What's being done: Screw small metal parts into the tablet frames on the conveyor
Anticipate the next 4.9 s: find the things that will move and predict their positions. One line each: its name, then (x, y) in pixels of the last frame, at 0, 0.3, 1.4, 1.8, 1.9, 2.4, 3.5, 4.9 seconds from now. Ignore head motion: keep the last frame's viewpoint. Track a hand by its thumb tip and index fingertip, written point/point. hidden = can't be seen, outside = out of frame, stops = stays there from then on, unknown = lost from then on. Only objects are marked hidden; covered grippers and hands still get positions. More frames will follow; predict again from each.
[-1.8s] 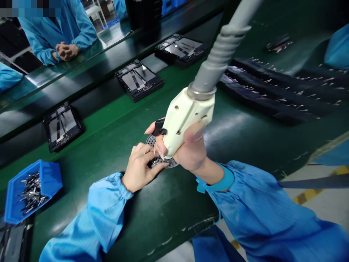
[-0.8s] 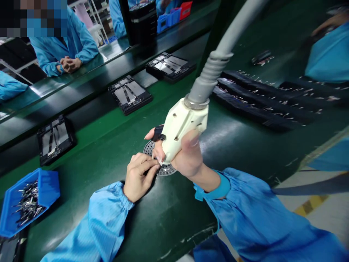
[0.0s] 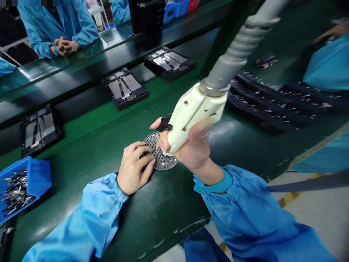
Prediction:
cream electric screwdriver: (195, 116) (192, 114) (171, 126) (212, 117) (203, 118) (191, 120) outside (177, 135)
black tablet frame with silver panels: (124, 87) (124, 87) (124, 87) (124, 87) (90, 90) hidden (119, 181) (119, 181)
left hand: (153, 160)/(156, 159) (169, 178)/(169, 159) (148, 156)/(149, 149) (102, 105)/(97, 110) (103, 101)/(97, 105) unknown
right hand: (200, 122)/(160, 137) (199, 119)/(162, 140) (172, 132)/(160, 149) (228, 122)/(159, 131) (232, 121)/(162, 130) (207, 112)/(162, 126) unknown

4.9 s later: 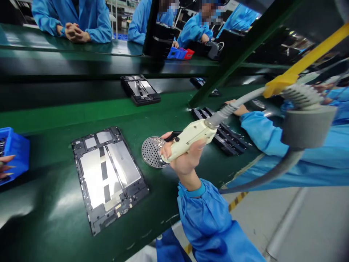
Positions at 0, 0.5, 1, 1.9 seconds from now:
cream electric screwdriver: (190, 138) (187, 139) (199, 147) (55, 109)
right hand: (205, 139)/(166, 139) (200, 138)/(163, 143) (224, 153)/(178, 140) (45, 93)/(48, 116)

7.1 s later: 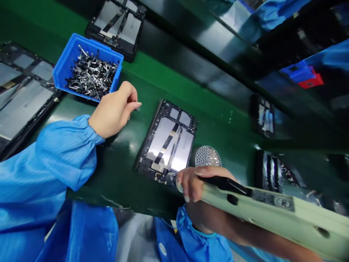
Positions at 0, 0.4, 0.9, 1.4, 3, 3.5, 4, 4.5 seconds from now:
cream electric screwdriver: (267, 211) (258, 220) outside (311, 173) hidden (234, 56) (211, 54) (222, 74)
small metal bracket: (138, 108) (147, 113) (159, 119) (172, 125) (165, 99) (165, 99) (165, 98) hidden
left hand: (137, 105)/(134, 103) (169, 135)/(169, 136) (182, 146)/(177, 151) (177, 127)/(173, 118) (163, 96)/(162, 98) (163, 98)/(161, 100) (162, 100)/(161, 101) (173, 93)/(161, 96)
right hand: (264, 201)/(201, 175) (223, 203)/(186, 190) outside/(282, 174) outside/(258, 149) unknown

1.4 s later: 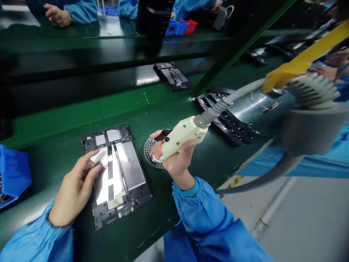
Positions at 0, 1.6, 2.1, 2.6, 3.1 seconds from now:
cream electric screwdriver: (182, 137) hidden (63, 108) (52, 115) (70, 122)
small metal bracket: (99, 163) (92, 138) (92, 137) (92, 137) hidden
left hand: (100, 165)/(100, 154) (88, 138)/(89, 139) (90, 138)/(89, 141) (91, 139)/(91, 140) (82, 138)/(80, 144)

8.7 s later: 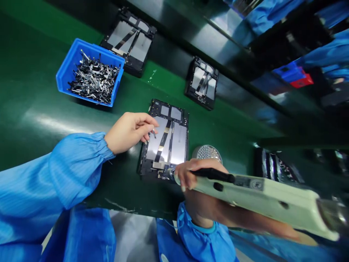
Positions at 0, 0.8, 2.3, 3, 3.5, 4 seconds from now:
cream electric screwdriver: (254, 199) (249, 196) (278, 175) (283, 177) (297, 180) hidden
small metal bracket: (154, 133) hidden (176, 156) (173, 155) (168, 130) (152, 100)
left hand: (155, 128)/(156, 128) (174, 150)/(165, 150) (175, 153)/(168, 155) (174, 153)/(165, 154) (170, 130)/(161, 130) (150, 98)/(147, 101)
right hand: (268, 201)/(193, 171) (298, 237)/(195, 168) (319, 199)/(239, 156) (323, 202)/(247, 159) (342, 207)/(265, 163) unknown

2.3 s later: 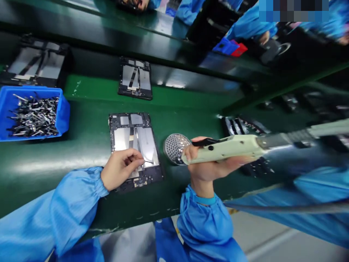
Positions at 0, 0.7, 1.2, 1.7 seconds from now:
cream electric screwdriver: (225, 149) (228, 149) (237, 148) hidden
small metal bracket: (148, 162) (146, 162) (132, 140) (115, 116)
left hand: (145, 160)/(142, 163) (144, 160)/(139, 163) (132, 140)/(127, 142) (112, 115)/(111, 118)
right hand: (254, 160)/(196, 142) (258, 161)/(201, 142) (268, 161)/(214, 142) unknown

